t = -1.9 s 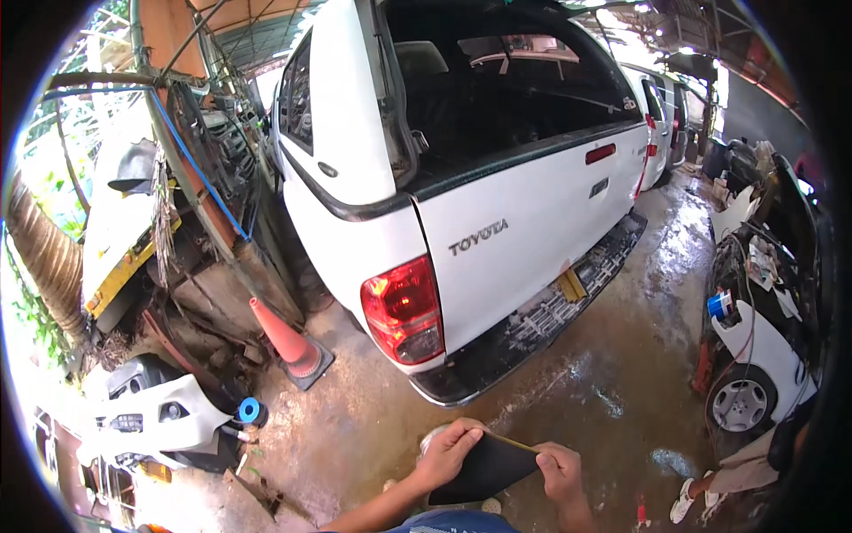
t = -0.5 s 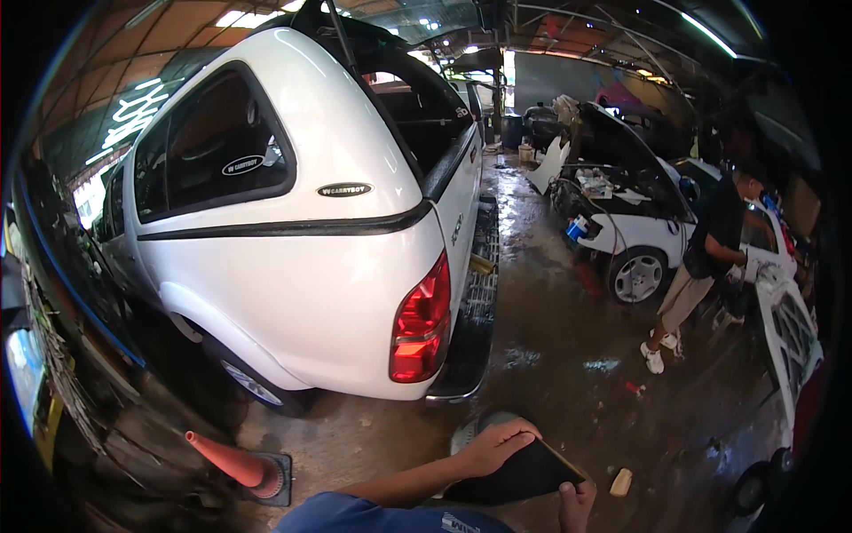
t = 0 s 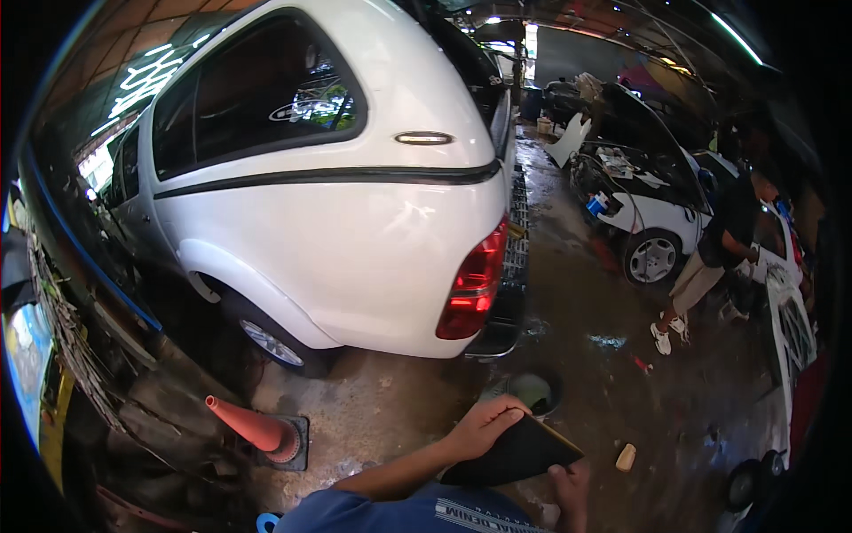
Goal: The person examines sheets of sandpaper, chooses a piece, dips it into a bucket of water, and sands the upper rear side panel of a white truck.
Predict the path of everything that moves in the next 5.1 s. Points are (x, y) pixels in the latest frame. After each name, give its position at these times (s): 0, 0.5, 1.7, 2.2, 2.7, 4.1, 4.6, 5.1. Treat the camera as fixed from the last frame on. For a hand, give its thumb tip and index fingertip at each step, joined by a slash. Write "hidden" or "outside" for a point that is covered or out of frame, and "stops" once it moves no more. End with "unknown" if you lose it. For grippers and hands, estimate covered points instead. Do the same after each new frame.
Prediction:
black and yellow sandpaper sheet: (516, 453) (324, 399) (276, 362) (275, 378) (274, 378) (250, 373) stops
left hand: (518, 415)/(527, 415) (310, 362)/(319, 361) (240, 335)/(247, 332) (236, 349)/(244, 346) (232, 345)/(240, 343) (205, 331)/(216, 335) (207, 327)/(218, 328) (205, 325)/(216, 325)
right hand: (555, 461)/(557, 480) (362, 405)/(370, 403) (304, 369)/(308, 364) (303, 393)/(308, 390) (306, 401)/(314, 400) (293, 408)/(302, 409) (295, 414)/(300, 411) (295, 412)/(305, 415)

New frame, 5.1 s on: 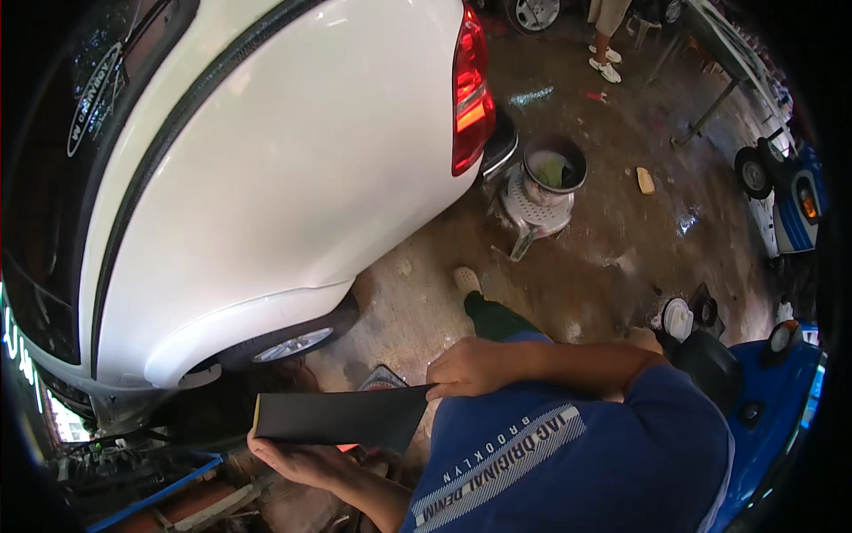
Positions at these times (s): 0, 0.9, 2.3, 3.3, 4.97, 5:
black and yellow sandpaper sheet: (343, 417) (406, 317) (480, 305) (477, 200) (520, 230) (521, 227)
left hand: (254, 443)/(259, 424) (321, 358)/(329, 345) (442, 347)/(443, 339) (406, 251)/(368, 254) (481, 231)/(481, 230) (482, 231)/(480, 229)

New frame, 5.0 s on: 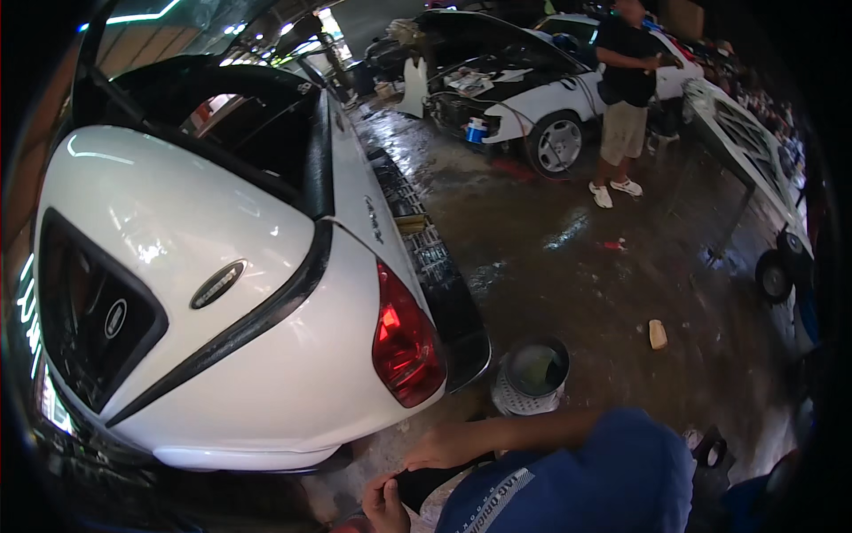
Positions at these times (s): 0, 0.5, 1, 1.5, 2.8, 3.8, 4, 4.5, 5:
black and yellow sandpaper sheet: (426, 484) (429, 485) (390, 480) (425, 509) (431, 508) (424, 499) (417, 515) (417, 517) (399, 483)
black and yellow sandpaper sheet: hidden hidden hidden hidden hidden hidden hidden (368, 523) (331, 510)
left hand: (393, 483)/(394, 479) (388, 490)/(386, 480) (383, 490)/(381, 486) (400, 495)/(398, 489) (410, 496)/(409, 490) (400, 486)/(394, 495) (388, 497)/(383, 507) (346, 513)/(348, 521) (295, 493)/(326, 498)
right hand: (415, 470)/(411, 463) (407, 467)/(404, 460) (401, 480)/(396, 474) (404, 485)/(405, 479) (420, 492)/(416, 484) (447, 476)/(453, 465) (440, 493)/(446, 484) (418, 510)/(418, 499) (422, 503)/(418, 484)

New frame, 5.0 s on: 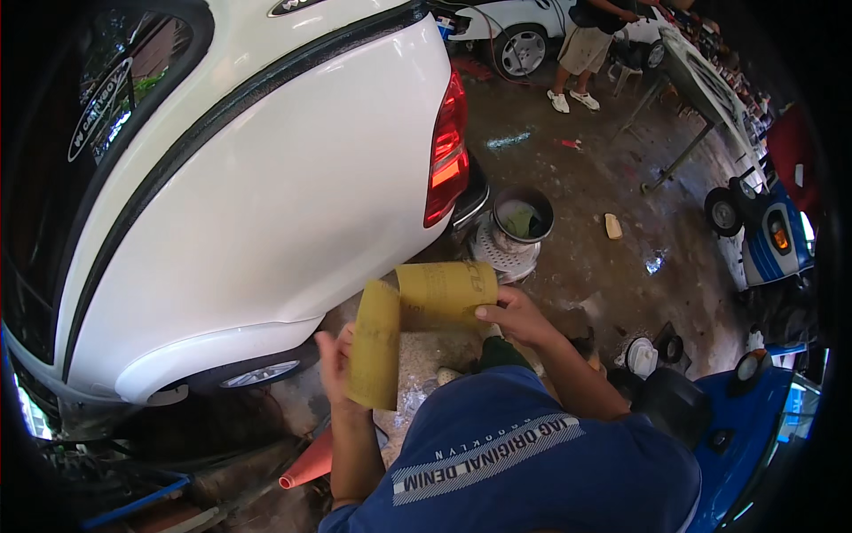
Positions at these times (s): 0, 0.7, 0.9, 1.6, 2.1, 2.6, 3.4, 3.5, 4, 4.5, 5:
black and yellow sandpaper sheet: (447, 293) (476, 299) (481, 300) (487, 304) (488, 303) (516, 314) (642, 276) (626, 257) (663, 230) (690, 229) (666, 127)
black and yellow sandpaper sheet: (374, 345) (398, 342) (398, 342) (386, 342) (399, 340) (431, 339) (527, 297) (556, 289) (657, 229) hidden hidden
left hand: (322, 334)/(365, 329) (355, 354)/(379, 332) (355, 351)/(381, 328) (331, 348)/(363, 321) (375, 359)/(381, 335) (392, 338)/(413, 326) (514, 293)/(514, 289) (541, 275)/(542, 281) (657, 231)/(654, 236) (679, 233)/(686, 226) (656, 142)/(657, 134)
right hand: (482, 309)/(467, 293) (520, 273)/(495, 274) (525, 274)/(499, 274) (524, 319)/(502, 296) (514, 307)/(495, 299) (547, 304)/(527, 303) (660, 286)/(658, 272) (645, 270)/(641, 254) (674, 247)/(667, 237) (707, 239)/(697, 237) (676, 132)/(678, 128)

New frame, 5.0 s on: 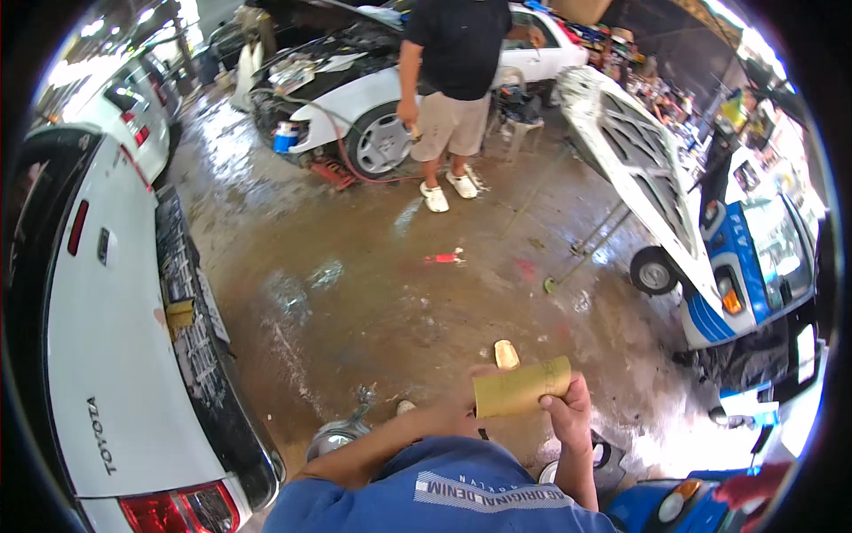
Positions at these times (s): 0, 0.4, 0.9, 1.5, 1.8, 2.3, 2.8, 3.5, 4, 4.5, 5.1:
black and yellow sandpaper sheet: (522, 388) (434, 366) (387, 296) (360, 287) (350, 306) (319, 314) (323, 313) (341, 309) (352, 312) (357, 309) (359, 304)
left hand: (498, 413)/(507, 390) (416, 339)/(434, 336) (385, 311)/(375, 312) (349, 304)/(335, 300) (343, 323)/(315, 319) (341, 334)/(321, 321) (332, 336)/(312, 327) (349, 327)/(339, 321) (356, 327)/(350, 319) (359, 325)/(354, 317) (361, 318)/(353, 310)
right hand: (541, 399)/(551, 381) (461, 369)/(450, 354) (391, 288)/(383, 280) (371, 264)/(342, 253) (362, 280)/(331, 269) (347, 305)/(315, 292) (345, 305)/(322, 295) (336, 291)/(328, 285) (344, 296)/(334, 289) (345, 292)/(337, 284) (349, 286)/(339, 280)

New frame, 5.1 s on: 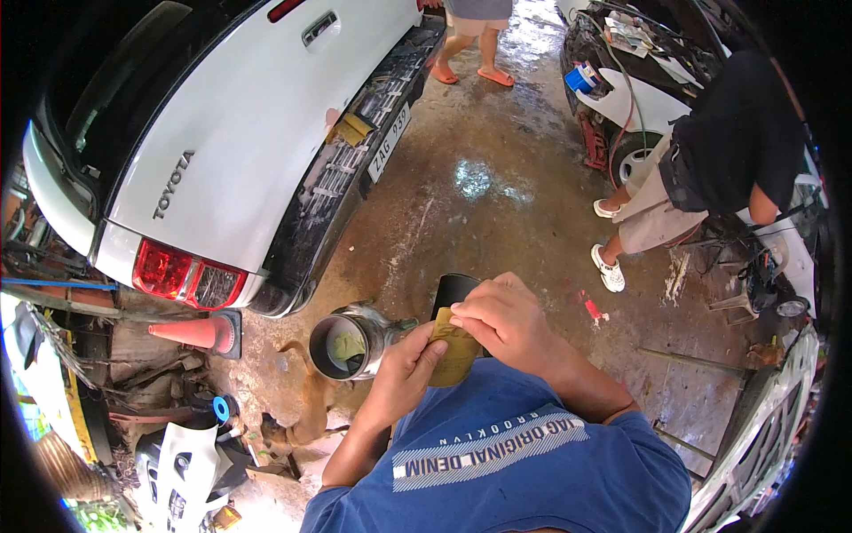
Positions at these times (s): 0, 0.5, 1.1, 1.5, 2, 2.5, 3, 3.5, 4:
black and yellow sandpaper sheet: (453, 340) (442, 338) (412, 337) (426, 343) (433, 321) (456, 308) (473, 278) (480, 318) (481, 325)
left hand: (442, 345)/(448, 329) (413, 352)/(423, 337) (351, 330)/(358, 318) (350, 330)/(354, 319) (360, 322)/(363, 306) (414, 322)/(422, 311) (461, 306)/(467, 303) (444, 308)/(458, 306) (444, 311)/(458, 306)
right hand: (462, 321)/(459, 310) (469, 344)/(464, 309) (469, 328)/(470, 311) (494, 320)/(482, 307) (493, 307)/(496, 300) (498, 294)/(509, 292) (478, 321)/(471, 300) (508, 297)/(515, 269) (506, 297)/(504, 284)

